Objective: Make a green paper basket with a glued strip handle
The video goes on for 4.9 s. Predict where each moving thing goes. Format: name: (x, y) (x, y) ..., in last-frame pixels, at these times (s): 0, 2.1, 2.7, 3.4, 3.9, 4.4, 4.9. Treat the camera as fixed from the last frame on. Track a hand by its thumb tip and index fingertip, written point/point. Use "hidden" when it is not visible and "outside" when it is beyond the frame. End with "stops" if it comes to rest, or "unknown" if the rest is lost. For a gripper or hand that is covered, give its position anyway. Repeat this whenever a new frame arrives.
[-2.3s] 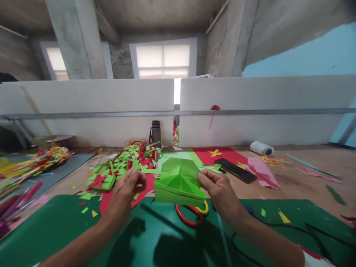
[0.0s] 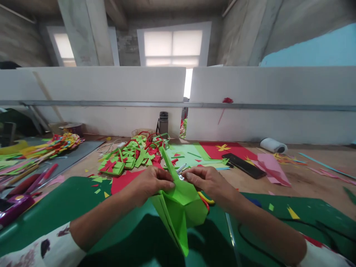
blue hot glue gun: (254, 202) (234, 172) (214, 198) (215, 201) stops
right hand: (184, 175)/(183, 182) (226, 183)/(220, 184) (210, 211)/(204, 200) (211, 214)/(203, 201) stops

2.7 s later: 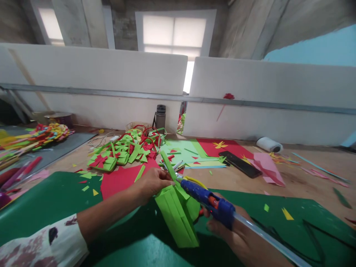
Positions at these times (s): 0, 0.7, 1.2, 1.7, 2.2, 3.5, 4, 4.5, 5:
green paper basket with strip handle: (178, 212) (179, 213) (179, 213) (180, 213) (179, 212) (180, 208) (181, 212) (181, 225) (182, 241)
blue hot glue gun: (212, 203) (215, 206) (215, 207) (216, 205) (216, 207) (220, 194) (225, 183) (225, 191) (239, 202)
right hand: (207, 216)/(200, 203) (208, 220)/(200, 204) (207, 220)/(200, 202) (210, 220)/(202, 203) (210, 221)/(201, 204) (214, 204)/(222, 235) (223, 190)/(220, 171) (233, 198)/(226, 184) (181, 180)/(181, 187)

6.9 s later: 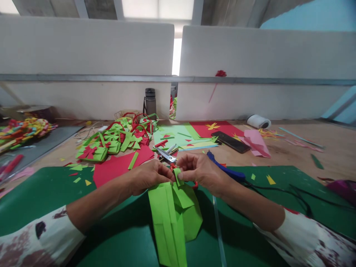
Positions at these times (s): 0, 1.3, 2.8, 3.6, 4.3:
right hand: (178, 178)/(178, 167) (180, 178)/(176, 162) (177, 179)/(174, 163) (179, 167)/(178, 171) (179, 185)/(184, 189)

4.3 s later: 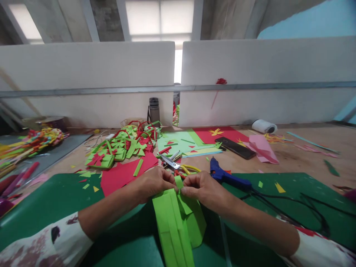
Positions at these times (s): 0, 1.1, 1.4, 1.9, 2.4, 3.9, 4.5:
green paper basket with strip handle: (178, 224) (178, 224) (176, 214) (174, 215) (174, 215) (173, 213) (172, 212)

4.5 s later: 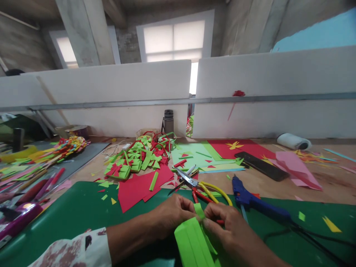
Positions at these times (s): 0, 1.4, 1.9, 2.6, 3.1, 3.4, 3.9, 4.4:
green paper basket with strip handle: (196, 243) (196, 244) (196, 243) (196, 244) (196, 244) (204, 245) (203, 213) (194, 182)
left hand: (207, 224)/(197, 221) (205, 224)/(197, 221) (205, 227)/(196, 222) (203, 227)/(198, 224) (202, 230)/(199, 225) (200, 211)/(199, 214) (193, 180)/(198, 190) (185, 171)/(183, 171)
right hand: (203, 217)/(212, 229) (204, 218)/(213, 230) (205, 221)/(211, 232) (204, 220)/(211, 234) (206, 222)/(211, 234) (208, 212)/(211, 224) (202, 185)/(203, 192) (216, 167)/(212, 163)

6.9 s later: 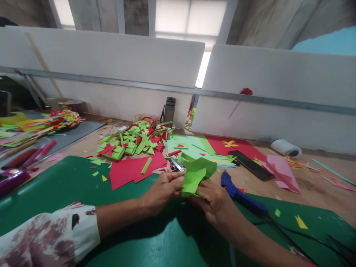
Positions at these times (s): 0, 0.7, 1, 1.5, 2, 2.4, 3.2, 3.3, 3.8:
green paper basket with strip handle: (196, 175) (188, 182) (179, 200) (176, 204) (177, 209) (181, 208) (186, 216) (187, 213) (187, 197)
left hand: (191, 179)/(197, 179) (182, 191)/(183, 195) (163, 208)/(163, 217) (154, 231)/(158, 219) (159, 216)/(167, 212) (164, 215)/(165, 208) (159, 218)/(163, 224) (160, 218)/(162, 225) (170, 206)/(174, 192)
right hand: (191, 194)/(182, 200) (184, 206)/(182, 215) (172, 233)/(176, 240) (172, 233)/(171, 239) (186, 213)/(182, 219) (209, 214)/(205, 215) (212, 229)/(210, 237) (214, 239)/(210, 239) (199, 213)/(196, 221)

